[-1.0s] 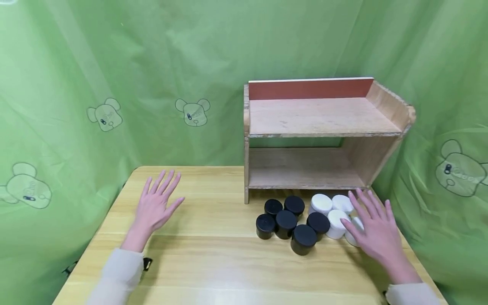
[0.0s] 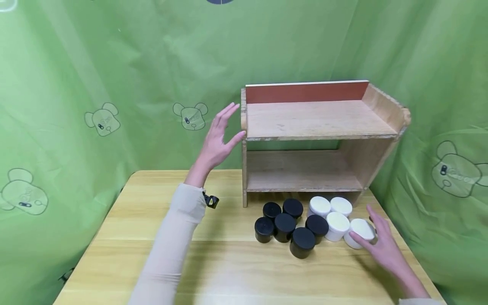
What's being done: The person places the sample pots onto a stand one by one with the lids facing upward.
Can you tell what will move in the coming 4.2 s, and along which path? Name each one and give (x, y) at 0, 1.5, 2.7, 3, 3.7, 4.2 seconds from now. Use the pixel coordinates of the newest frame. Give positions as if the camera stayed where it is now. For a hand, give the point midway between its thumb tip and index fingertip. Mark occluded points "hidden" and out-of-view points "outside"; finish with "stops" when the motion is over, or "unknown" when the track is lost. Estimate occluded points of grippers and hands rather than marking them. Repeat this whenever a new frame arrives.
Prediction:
white sample pot with lid: (359, 233) (362, 233) (362, 181) (354, 159) (307, 109) (282, 86)
right hand: (370, 217) (368, 228) (371, 177) (363, 157) (316, 105) (291, 81)

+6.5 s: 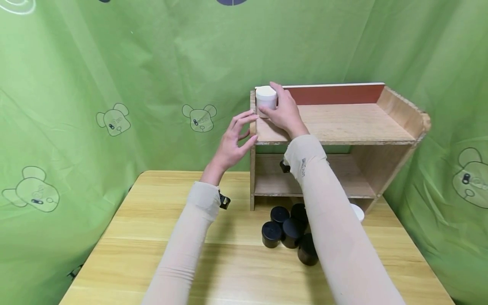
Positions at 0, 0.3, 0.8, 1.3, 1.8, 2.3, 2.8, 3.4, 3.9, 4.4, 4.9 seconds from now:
right hand: (279, 95) (281, 95) (288, 95) (303, 134) (334, 178) (365, 200) (370, 205) (367, 208) (362, 212) stops

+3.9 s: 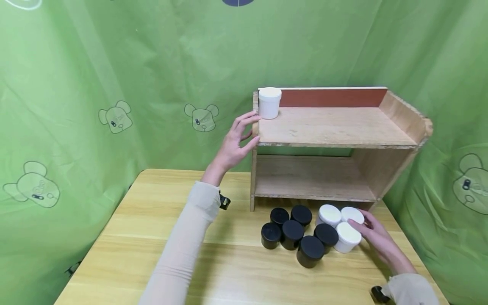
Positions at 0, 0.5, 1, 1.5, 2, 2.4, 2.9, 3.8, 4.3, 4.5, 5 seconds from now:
white sample pot with lid: (352, 216) (352, 221) (351, 221) (355, 222) (363, 219) (364, 213) (361, 197) (333, 151) (309, 119) (298, 115) (281, 111)
right hand: (362, 215) (365, 218) (363, 217) (368, 215) (380, 211) (382, 205) (380, 189) (354, 142) (326, 108) (314, 104) (295, 99)

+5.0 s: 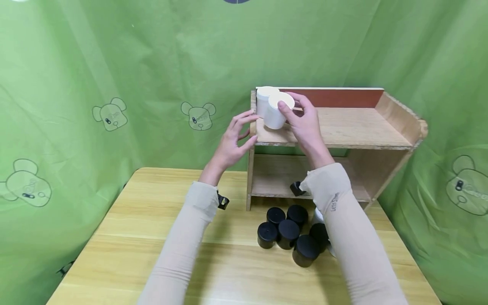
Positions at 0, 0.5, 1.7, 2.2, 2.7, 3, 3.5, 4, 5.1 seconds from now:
white sample pot with lid: (278, 111) (271, 110) stops
right hand: (292, 98) (285, 98) (285, 100) (285, 100) (294, 96) (306, 94) (320, 132) (340, 168) (362, 226)

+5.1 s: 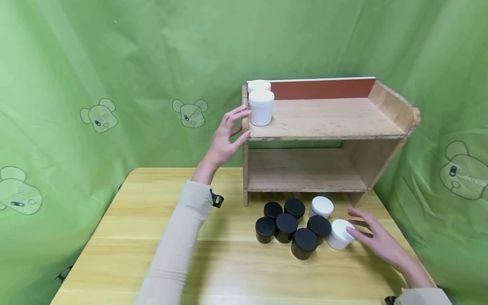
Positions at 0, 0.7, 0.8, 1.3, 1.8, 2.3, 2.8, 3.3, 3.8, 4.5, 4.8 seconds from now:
white sample pot with lid: (340, 235) (342, 234) (343, 233) (350, 223) (353, 215) (353, 204) (341, 186) (335, 158) (329, 128) (310, 96) (301, 94)
right hand: (358, 217) (350, 229) (350, 228) (358, 218) (362, 209) (362, 199) (350, 180) (343, 153) (338, 121) (319, 89) (309, 88)

